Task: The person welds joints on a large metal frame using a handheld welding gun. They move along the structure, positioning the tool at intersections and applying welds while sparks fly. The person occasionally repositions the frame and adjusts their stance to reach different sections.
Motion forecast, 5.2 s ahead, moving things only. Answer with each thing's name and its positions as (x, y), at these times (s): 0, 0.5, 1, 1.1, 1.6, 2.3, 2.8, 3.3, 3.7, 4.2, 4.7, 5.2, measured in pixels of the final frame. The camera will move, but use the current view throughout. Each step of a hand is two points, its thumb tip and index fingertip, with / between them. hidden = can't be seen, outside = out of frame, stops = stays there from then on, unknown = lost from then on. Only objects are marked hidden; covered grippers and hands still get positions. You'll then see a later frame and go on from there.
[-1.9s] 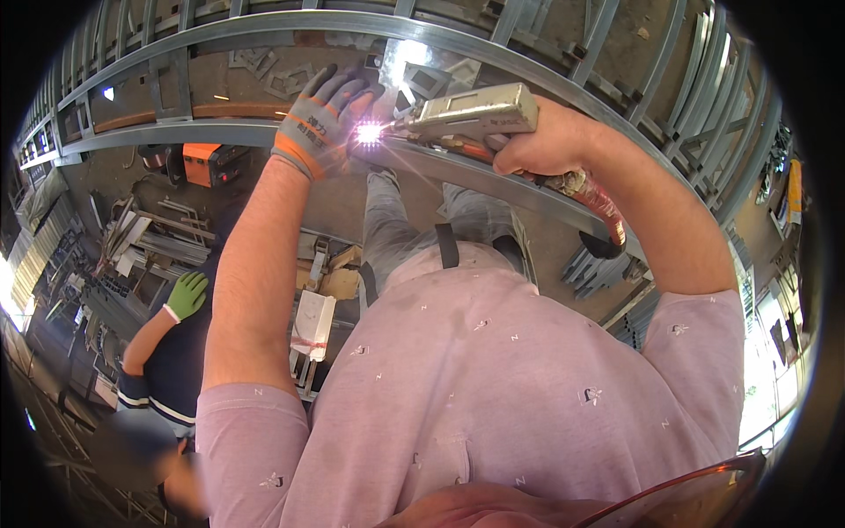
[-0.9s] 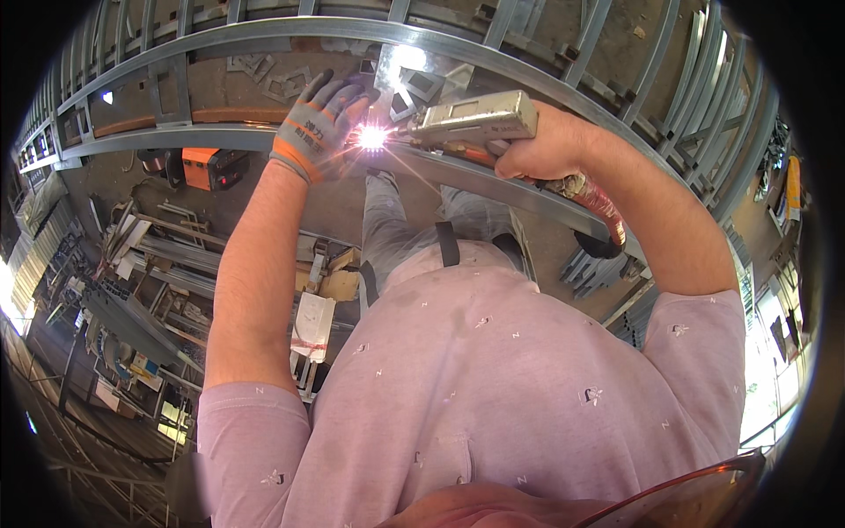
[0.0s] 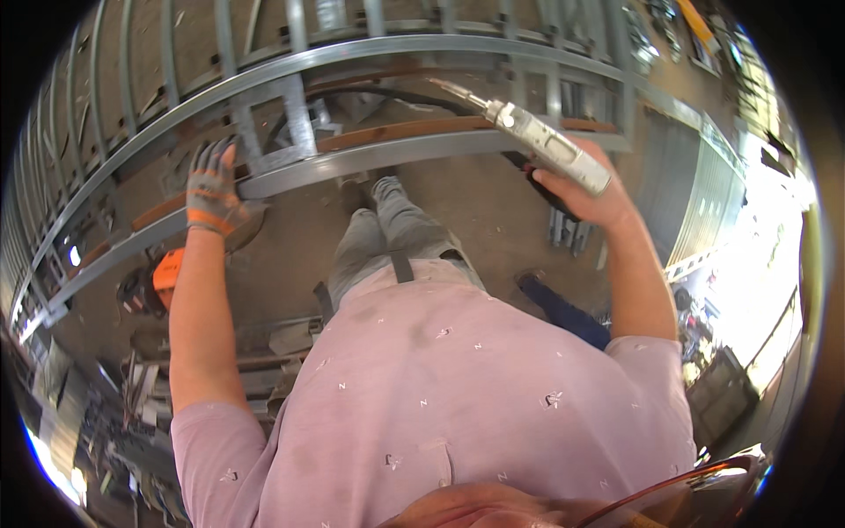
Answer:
silver handheld welding gun with cable: (548, 143) (627, 145) (590, 115) (587, 114) (587, 116) (589, 116) (590, 115) (574, 123) (559, 111) (562, 111) (563, 112) (567, 116)
left hand: (258, 196)/(233, 143) (439, 170)/(457, 113) (481, 141)/(491, 85) (486, 135)/(493, 86) (494, 135)/(501, 85) (488, 126)/(497, 86) (488, 131)/(496, 86) (493, 131)/(497, 89) (499, 127)/(504, 90) (499, 120)/(505, 92) (501, 128)/(505, 90) (500, 136)/(500, 90)
right hand: (538, 177)/(532, 148) (621, 169)/(623, 149) (599, 134)/(598, 117) (599, 134)/(598, 114) (599, 136)/(600, 119) (600, 136)/(602, 117) (601, 140)/(603, 118) (586, 143)/(582, 119) (571, 133)/(569, 108) (569, 125)/(573, 108) (573, 124)/(576, 112) (577, 127)/(582, 116)

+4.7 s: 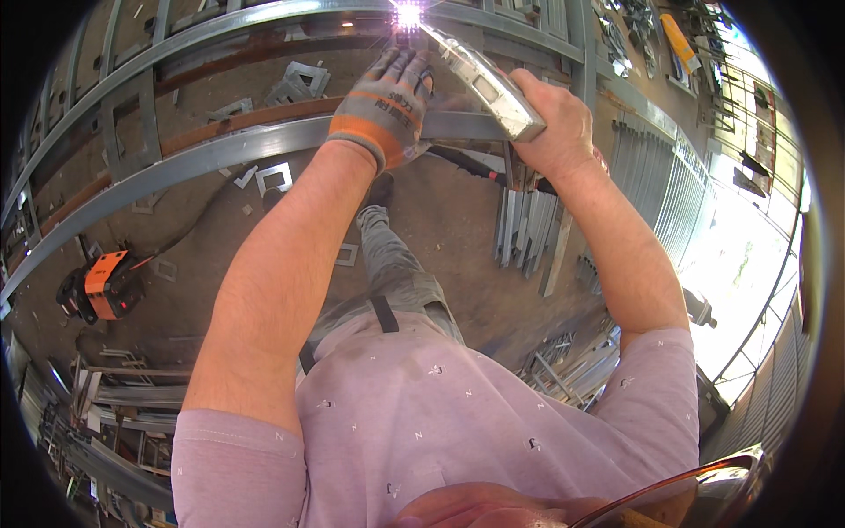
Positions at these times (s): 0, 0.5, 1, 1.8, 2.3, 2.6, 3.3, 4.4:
silver handheld welding gun with cable: (491, 88) (496, 94) (502, 97) (636, 79) (539, 77) (538, 83) (540, 84) (551, 60)
left hand: (413, 116)/(420, 68) (416, 129)/(417, 71) (423, 135)/(421, 75) (332, 101)/(301, 72) (334, 110)/(306, 76) (334, 115)/(311, 78) stops
right hand: (506, 105)/(510, 88) (511, 109)/(518, 94) (518, 114)/(522, 96) (644, 127)/(629, 100) (575, 108)/(538, 88) (575, 110)/(535, 93) (578, 112)/(542, 93) (586, 93)/(544, 74)

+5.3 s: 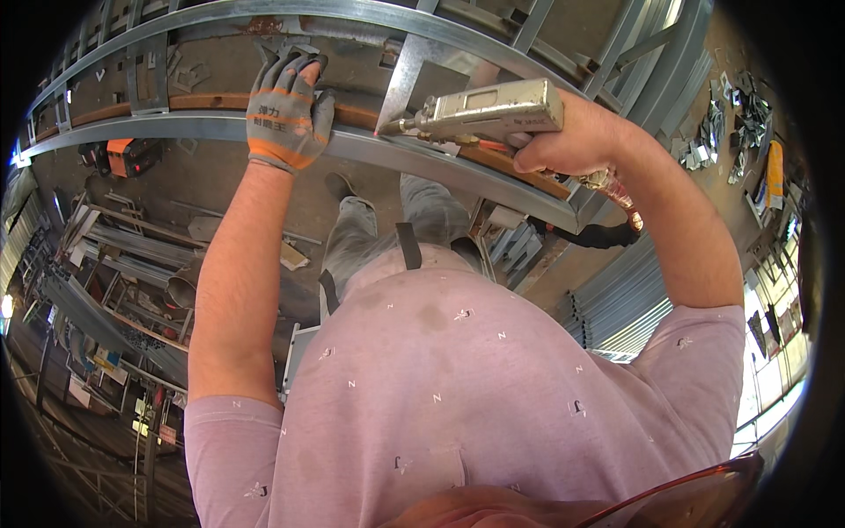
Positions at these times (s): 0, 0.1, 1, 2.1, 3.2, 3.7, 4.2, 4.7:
silver handheld welding gun with cable: (491, 112) (492, 113) (495, 116) (680, 138) (540, 471) (464, 329) (329, 255) (152, 233)
left hand: (323, 93)/(320, 57) (323, 93)/(321, 57) (324, 94)/(321, 58) (319, 96)/(317, 64) (359, 86)/(359, 59) (205, 233)/(206, 230) (204, 242)/(205, 237) (124, 213)/(126, 213)
right hand: (520, 160)/(497, 128) (520, 160)/(498, 130) (532, 168)/(512, 138) (657, 199)/(655, 152) (510, 444)/(534, 438) (425, 325)/(439, 315) (307, 266)/(318, 252) (155, 241)/(158, 230)

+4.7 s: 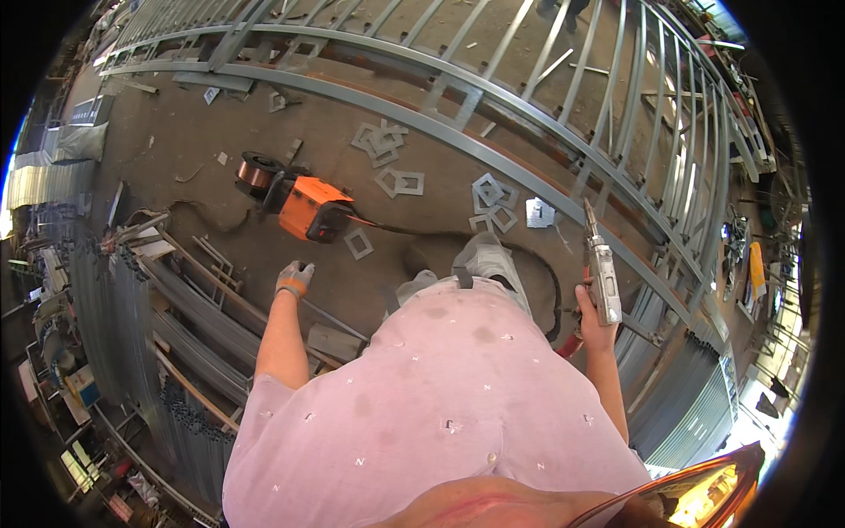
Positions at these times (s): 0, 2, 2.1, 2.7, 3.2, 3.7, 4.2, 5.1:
silver handheld welding gun with cable: (603, 277) (467, 14) (463, 16) (427, 37) (427, 38) (427, 39) (429, 40) (437, 43)
left hand: (313, 263)/(303, 266) (391, 25)/(410, 21) (389, 26)/(408, 22) stops
right hand: (578, 288)/(584, 281) (463, 22)/(464, 21) (460, 24)/(460, 25) (431, 45)/(432, 49) (431, 45)/(432, 51) (433, 46)/(434, 52) (437, 47)/(437, 53) (446, 50)/(443, 55)

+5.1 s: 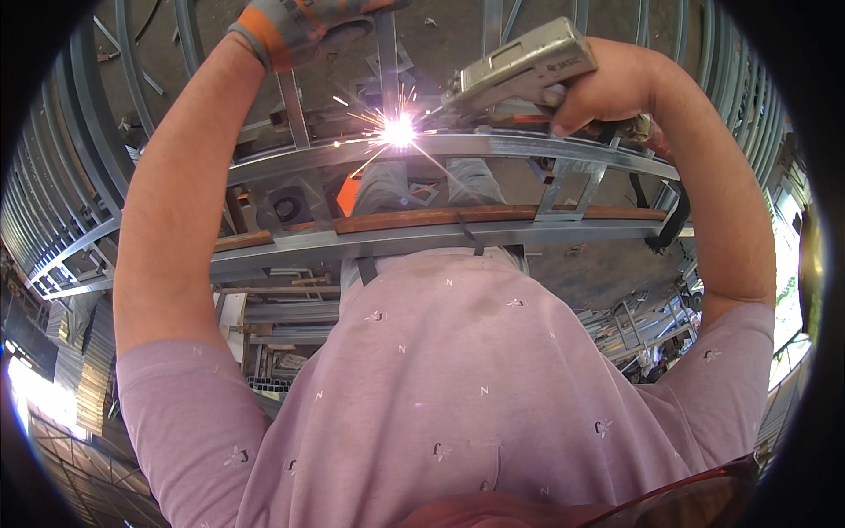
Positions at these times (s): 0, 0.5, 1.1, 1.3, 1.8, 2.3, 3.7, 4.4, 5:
silver handheld welding gun with cable: (520, 70) (512, 59) (416, 69) (417, 67) (417, 68) (426, 66) (461, 46) (300, 73) (298, 75)
left hand: (364, 27)/outside (288, 34)/outside (279, 30)/outside (277, 31)/outside (279, 28)/outside (281, 30)/outside (273, 30)/outside (208, 51)/(226, 10) (211, 47)/(227, 9)
right hand: (568, 133)/(538, 96) (540, 133)/(516, 94) (452, 131)/(438, 104) (455, 130)/(441, 103) (457, 130)/(445, 104) (470, 133)/(456, 101) (501, 117)/(476, 73) (343, 133)/(349, 101) (338, 134)/(347, 107)

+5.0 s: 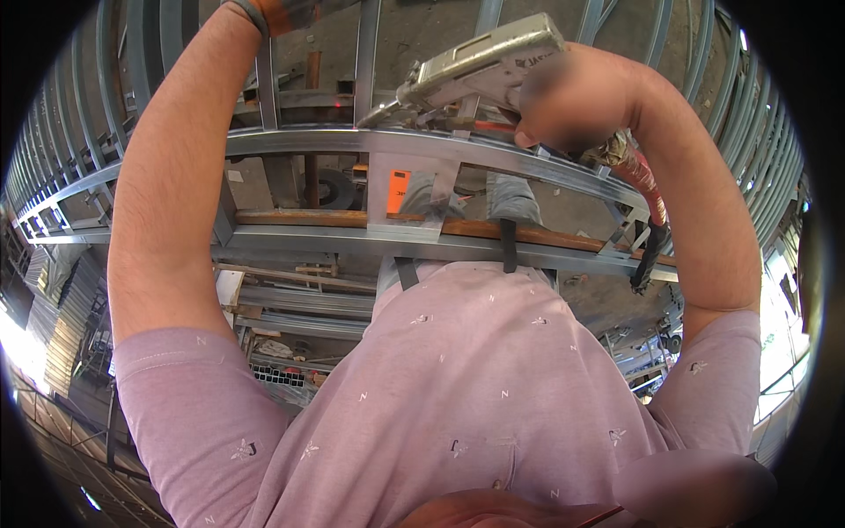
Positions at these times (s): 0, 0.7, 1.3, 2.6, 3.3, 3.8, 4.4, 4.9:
silver handheld welding gun with cable: (483, 66) (486, 67) (497, 68) (368, 39) (366, 51) (368, 52) (381, 50) (387, 48)
right hand: (522, 143)/(516, 117) (528, 144)/(505, 111) (538, 144)/(518, 111) (415, 115)/(403, 89) (413, 121)/(405, 97) (417, 120)/(405, 96) (427, 113)/(415, 88) (433, 112)/(423, 89)

